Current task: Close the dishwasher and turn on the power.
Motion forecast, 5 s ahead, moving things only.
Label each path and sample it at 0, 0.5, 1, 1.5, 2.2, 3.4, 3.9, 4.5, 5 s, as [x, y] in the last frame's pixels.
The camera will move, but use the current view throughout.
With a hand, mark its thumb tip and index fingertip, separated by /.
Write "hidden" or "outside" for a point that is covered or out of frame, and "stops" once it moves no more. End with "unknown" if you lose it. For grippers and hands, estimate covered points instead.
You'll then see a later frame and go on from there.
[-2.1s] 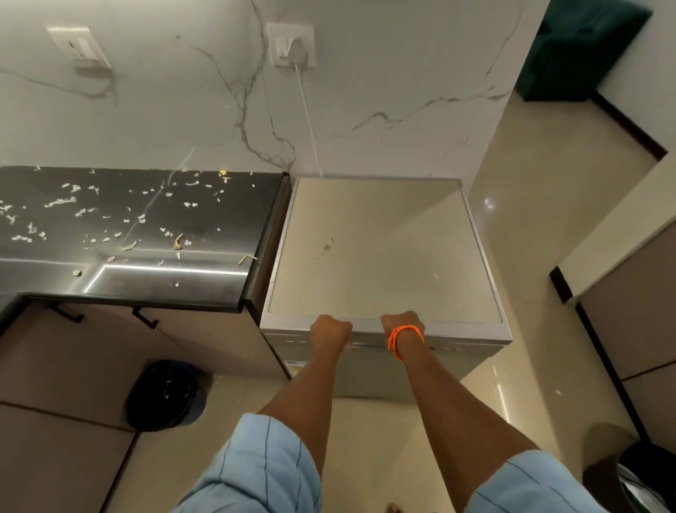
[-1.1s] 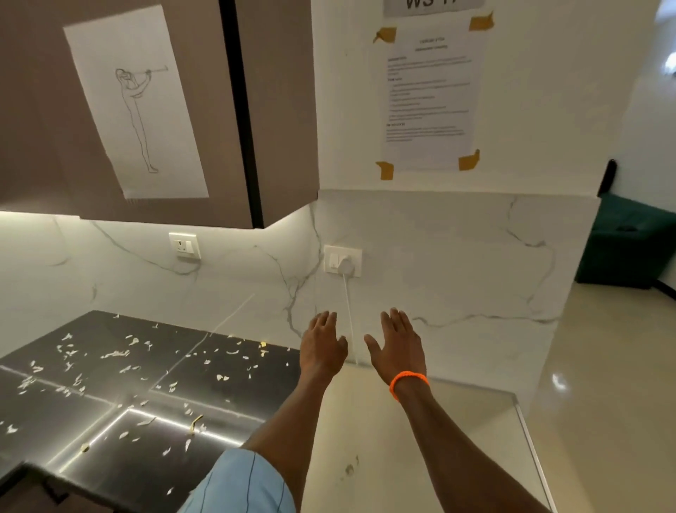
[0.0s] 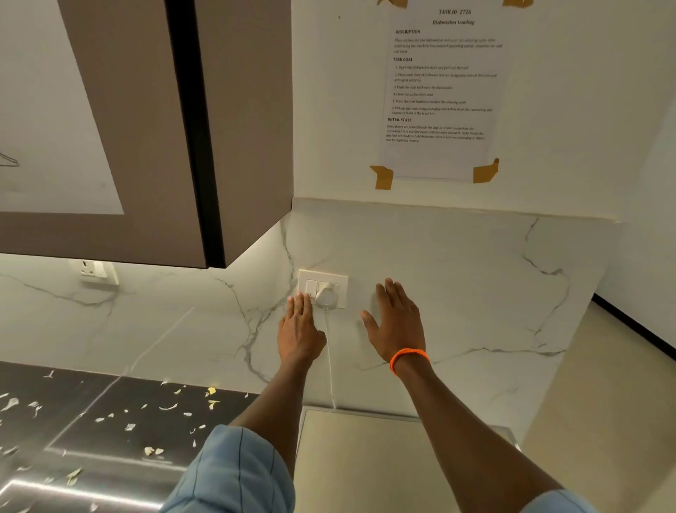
left hand: [317, 330]/[303, 292] [316, 330]/[306, 293] [314, 338]/[300, 300] [308, 407]/[306, 363] outside outside outside outside outside
right hand: [366, 310]/[382, 284] [368, 318]/[382, 295] [372, 320]/[384, 297] [377, 379]/[389, 350] outside outside outside outside outside

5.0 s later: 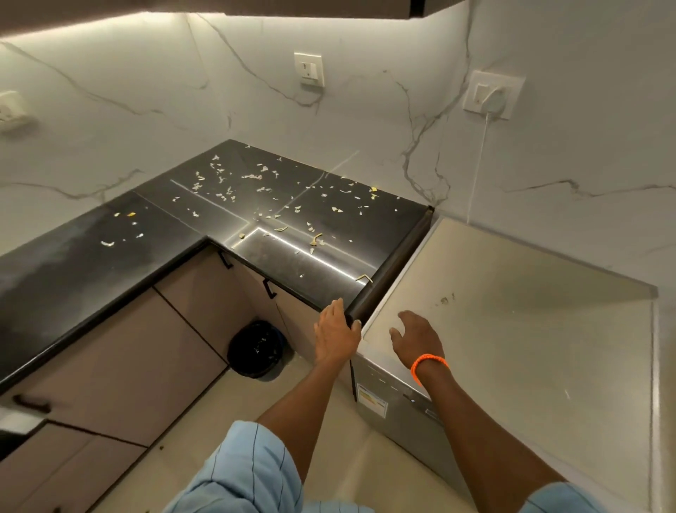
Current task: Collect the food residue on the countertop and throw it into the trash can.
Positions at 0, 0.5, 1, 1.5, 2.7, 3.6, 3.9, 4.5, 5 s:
food scraps: [277, 201] [277, 201] [277, 201] [277, 201] [272, 204] [274, 212] [267, 218] [274, 213] [263, 213]
left hand: [358, 320]/[340, 300] [309, 298]/[293, 287] [279, 272]/[271, 265] [302, 274]/[306, 258] [270, 236]/[277, 225] [258, 225]/[262, 214] [250, 245]/[252, 232] [264, 213]/[261, 203] [245, 232]/[241, 220]
right hand: [392, 329]/[400, 313] [345, 313]/[354, 300] [331, 285]/[354, 269] [321, 263]/[324, 250] [338, 244]/[361, 242] [295, 224]/[311, 218] [279, 216]/[288, 210] [313, 229]/[331, 226] [261, 212]/[275, 204]

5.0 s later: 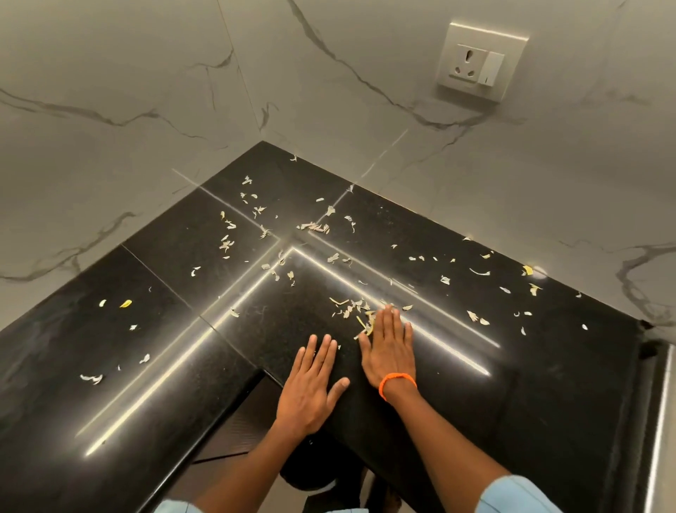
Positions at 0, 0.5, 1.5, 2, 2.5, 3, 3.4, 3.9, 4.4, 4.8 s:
food scraps: [354, 307] [354, 307] [337, 291] [329, 289] [331, 284] [329, 286] [334, 279] stops
left hand: [346, 379]/[331, 343] [355, 316]/[340, 286] [415, 368]/[416, 330] [382, 316]/[371, 285] [379, 318]/[370, 286] [383, 319]/[374, 287] stops
right hand: [367, 333]/[384, 309] [504, 354]/[536, 349] [436, 325]/[449, 305] [482, 314]/[508, 301] [542, 315]/[579, 320] [557, 296]/[590, 301] [449, 277]/[472, 261] [490, 271]/[516, 266] [467, 257]/[498, 256] [452, 253]/[470, 236]

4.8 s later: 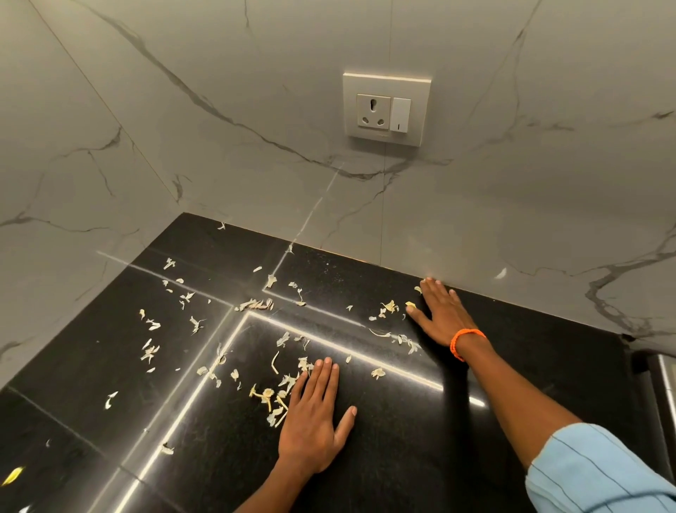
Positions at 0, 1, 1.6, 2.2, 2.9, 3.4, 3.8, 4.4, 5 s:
food scraps: [283, 372] [279, 380] [278, 371] [293, 367] [282, 383] [247, 389] [240, 387] [227, 396] [207, 406]
left hand: [354, 408]/[334, 367] [347, 410]/[327, 370] [347, 407]/[329, 369] [347, 410]/[327, 371] [312, 501]/[299, 442] [255, 481]/[243, 427] [127, 488]/[94, 467] [93, 492]/[63, 472] [120, 461]/[92, 448]
right hand: [411, 305]/[425, 280] [357, 347]/[378, 320] [315, 337]/[325, 308] [381, 364]/[387, 340] [361, 366]/[386, 342] [259, 395]/[272, 365] [230, 400]/[274, 369] [228, 429]/[267, 388] [200, 448]/[237, 398]

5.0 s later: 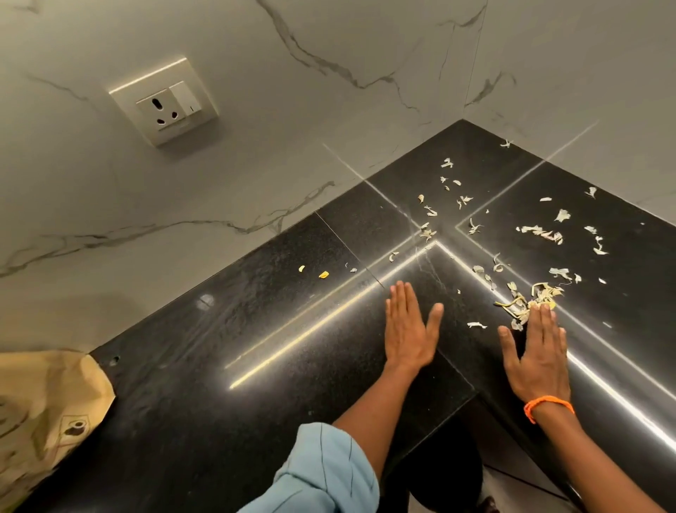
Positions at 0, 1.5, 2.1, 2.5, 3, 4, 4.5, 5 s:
food scraps: [525, 299] [527, 298] [523, 293] [512, 287] [516, 290] [517, 302] [513, 298] [516, 296]
left hand: [437, 304]/[402, 284] [436, 273]/[415, 250] [461, 278]/[431, 254] [453, 251]/[431, 232] [459, 258]/[433, 233] [473, 250]/[449, 220] stops
right hand: [505, 330]/[538, 307] [370, 346]/[373, 317] [543, 311]/[576, 302] [527, 292]/[552, 271] [520, 274]/[540, 248] [559, 224]/[580, 203] [541, 200]/[556, 182] [547, 213]/[568, 196]

